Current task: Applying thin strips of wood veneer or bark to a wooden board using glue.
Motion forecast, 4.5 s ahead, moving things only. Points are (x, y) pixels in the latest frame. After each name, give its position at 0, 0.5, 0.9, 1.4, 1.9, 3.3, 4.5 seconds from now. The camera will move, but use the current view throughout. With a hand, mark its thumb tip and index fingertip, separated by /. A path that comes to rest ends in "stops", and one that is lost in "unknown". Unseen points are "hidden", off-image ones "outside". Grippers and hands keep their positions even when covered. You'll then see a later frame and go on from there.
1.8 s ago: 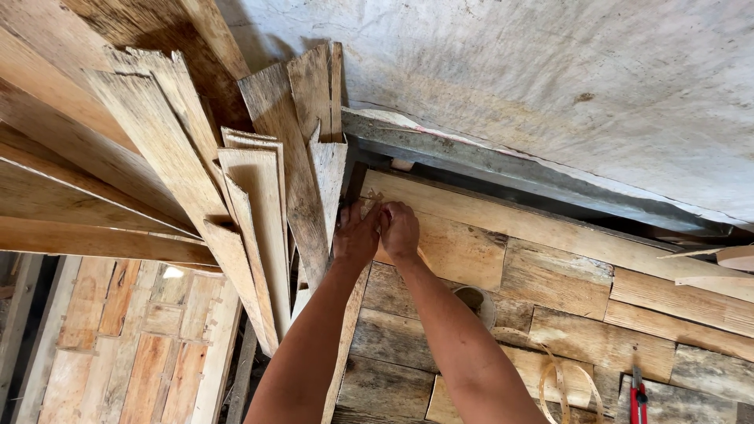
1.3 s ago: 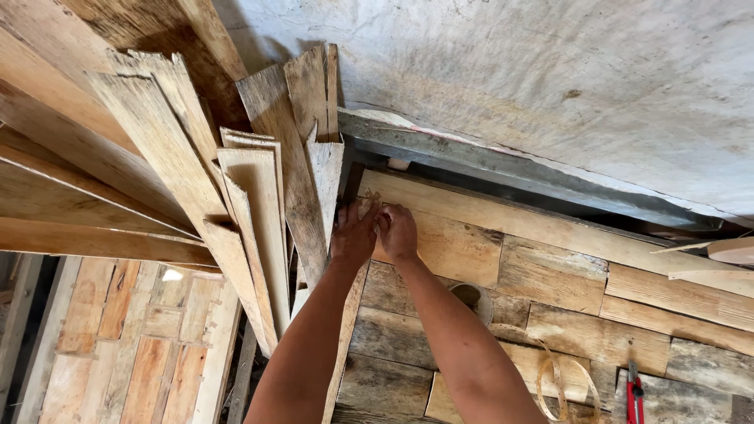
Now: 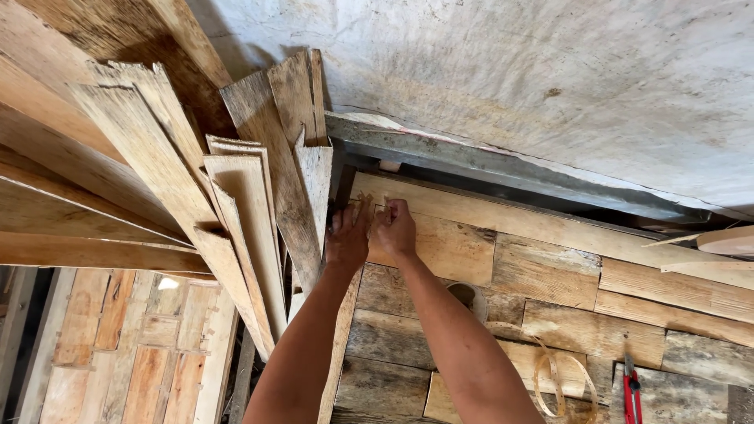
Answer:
long curled strip of tan veneer tape: (524, 334) (525, 333) (525, 333) (529, 338) (527, 364) (552, 371) (480, 361)
left hand: (363, 236)/(367, 200) (366, 230)/(359, 195) (368, 234)/(359, 192) (374, 229)/(375, 220) (413, 316)/(415, 313) (437, 351)/(424, 327) (311, 411)/(312, 400)
right hand: (379, 212)/(389, 204) (380, 215)/(388, 204) (384, 213)/(387, 204) (396, 238)/(395, 224) (425, 318)/(419, 301) (447, 353)/(441, 348) (347, 420)/(351, 416)

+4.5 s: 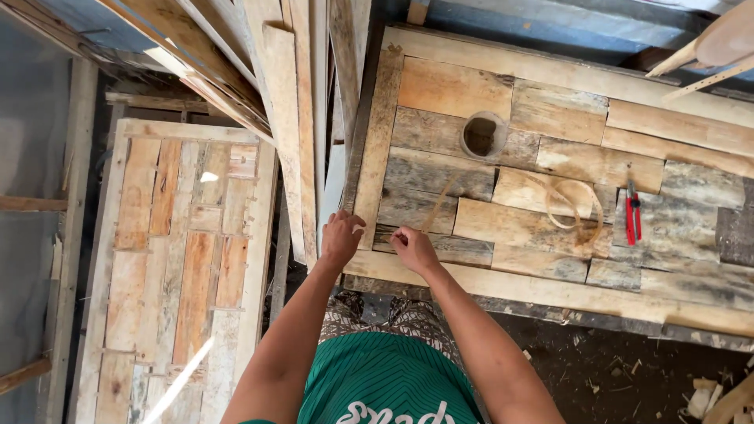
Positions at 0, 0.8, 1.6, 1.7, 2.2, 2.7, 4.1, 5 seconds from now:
long curled strip of tan veneer tape: (501, 172) (472, 199) (468, 195) (469, 195) (466, 194) (466, 195) stops
left hand: (360, 231)/(360, 223) (352, 239)/(362, 231) (354, 242)/(362, 227) (356, 243)/(361, 228) (355, 243)/(359, 228) (355, 243)/(360, 227) (361, 256)/(361, 229) (364, 255)/(362, 229)
right hand: (391, 238)/(393, 238) (366, 253)/(374, 265) (363, 246)/(367, 263) (362, 246)/(366, 261) (364, 247)/(364, 255) (366, 255)/(377, 253) (363, 262)/(374, 262) (366, 257)/(372, 258)

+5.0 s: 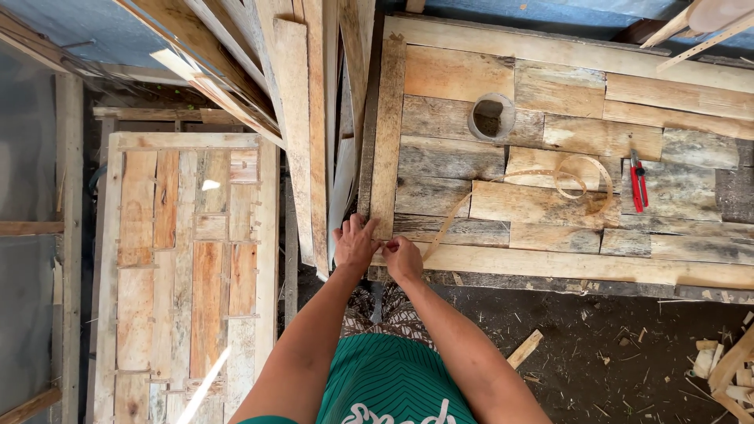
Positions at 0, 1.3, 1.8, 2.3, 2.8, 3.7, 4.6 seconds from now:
long curled strip of tan veneer tape: (481, 183) (480, 184) (482, 185) (484, 186) (508, 186) (560, 173) (537, 173)
left hand: (381, 245)/(377, 220) (383, 250)/(376, 223) (379, 245)/(375, 224) (379, 235)/(378, 226) (425, 232)/(425, 236) (486, 162)/(479, 166) (485, 138)/(482, 153)
right hand: (383, 247)/(388, 248) (395, 245)/(400, 242) (398, 246)/(400, 244) (403, 244)/(399, 241) (435, 220)/(429, 220) (495, 150)/(491, 152) (489, 128)/(518, 114)

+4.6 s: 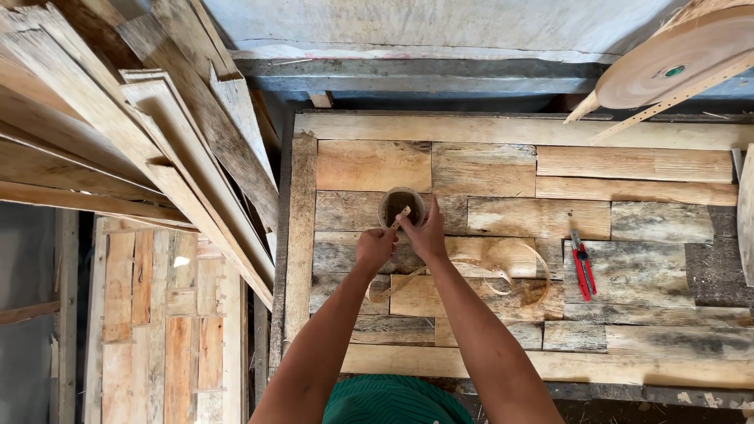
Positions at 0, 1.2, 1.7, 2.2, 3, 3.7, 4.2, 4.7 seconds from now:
long curled strip of tan veneer tape: (454, 261) (422, 270) (422, 288) (404, 299) stops
left hand: (394, 228)/(395, 242) (377, 252)/(382, 256) (342, 289)/(347, 292) (301, 336)/(304, 341) (290, 350)/(289, 351) stops
right hand: (399, 216)/(436, 194) (418, 202)/(443, 195) (358, 269)/(362, 267) (317, 321)/(320, 317) (303, 332)/(310, 334) (304, 331)/(315, 328) (305, 323)/(322, 323) (294, 333)/(315, 324)

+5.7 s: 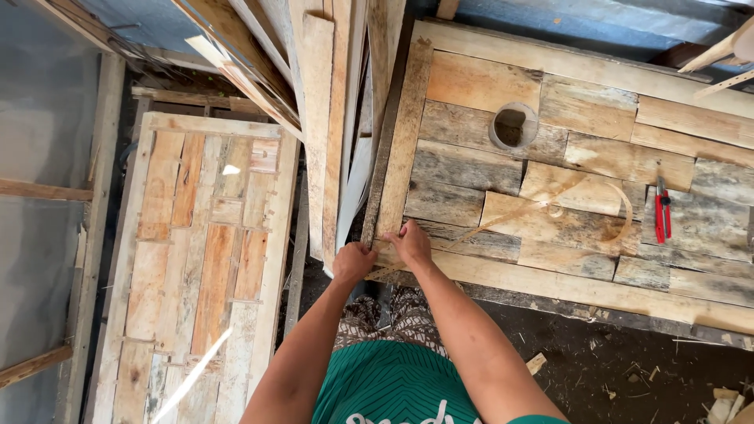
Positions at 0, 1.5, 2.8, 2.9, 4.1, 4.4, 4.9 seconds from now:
long curled strip of tan veneer tape: (497, 220) (508, 220) (513, 223) (516, 224) (517, 221) (499, 222) (497, 223)
left hand: (374, 252)/(368, 257) (380, 252)/(377, 255) (379, 240)/(376, 237) (389, 240)/(387, 236) (395, 224)/(380, 227) (384, 240)/(377, 239) (384, 257)/(381, 242)
right hand: (383, 235)/(403, 236) (379, 245)/(407, 231) (400, 234)/(407, 236) (418, 229)/(418, 230) (466, 181)/(469, 166) (411, 243)/(404, 237) (402, 257)/(393, 243)

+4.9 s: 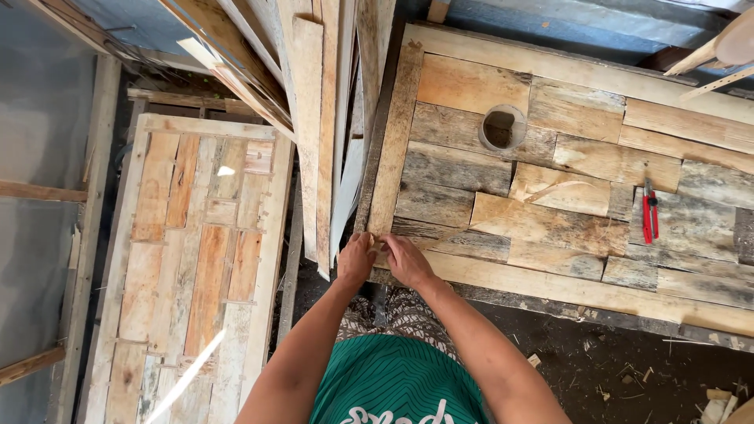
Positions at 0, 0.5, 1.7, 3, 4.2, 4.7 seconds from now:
long curled strip of tan veneer tape: (483, 220) (484, 219) (488, 219) (486, 223) (494, 226) (499, 228)
left hand: (373, 254)/(370, 239) (374, 253)/(369, 240) (369, 240)/(365, 241) (372, 247)/(361, 244) (370, 243)/(358, 241) (404, 236)/(397, 235)
right hand: (389, 254)/(381, 239) (391, 251)/(384, 234) (394, 261)/(375, 244) (393, 251)/(385, 232) (380, 242)/(391, 236) (418, 225)/(416, 229)

